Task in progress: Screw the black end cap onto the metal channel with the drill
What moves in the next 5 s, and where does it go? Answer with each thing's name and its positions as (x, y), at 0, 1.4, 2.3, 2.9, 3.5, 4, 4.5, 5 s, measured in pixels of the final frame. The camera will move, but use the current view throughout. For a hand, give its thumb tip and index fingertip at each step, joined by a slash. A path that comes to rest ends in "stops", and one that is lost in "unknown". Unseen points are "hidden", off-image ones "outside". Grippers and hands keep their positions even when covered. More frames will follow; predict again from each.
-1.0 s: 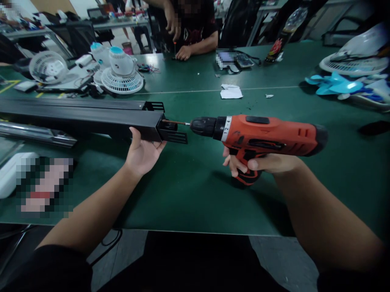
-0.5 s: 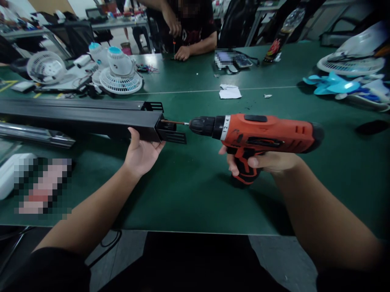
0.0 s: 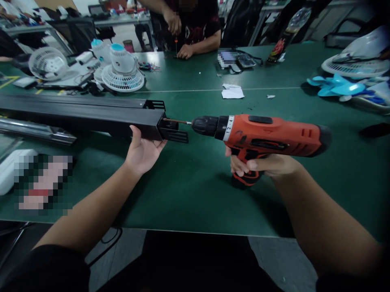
right hand: (247, 168)/(226, 154) (238, 165)/(227, 155) (241, 167)/(229, 156) (243, 166)/(228, 157) (243, 167)/(228, 157) (244, 166)/(228, 158) (246, 168)/(228, 155) (244, 170)/(226, 155)

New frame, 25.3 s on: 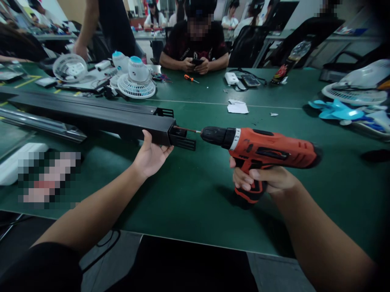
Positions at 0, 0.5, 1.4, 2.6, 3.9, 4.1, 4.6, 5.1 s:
orange and black cordless drill: (261, 151) (260, 150) (258, 151) (241, 164) stops
right hand: (250, 175)/(231, 166) (250, 176)/(234, 170) (252, 176)/(234, 169) (248, 162)/(239, 153) (252, 158)/(244, 146) (215, 151)/(213, 143) (185, 140)/(183, 142) (188, 141)/(186, 146)

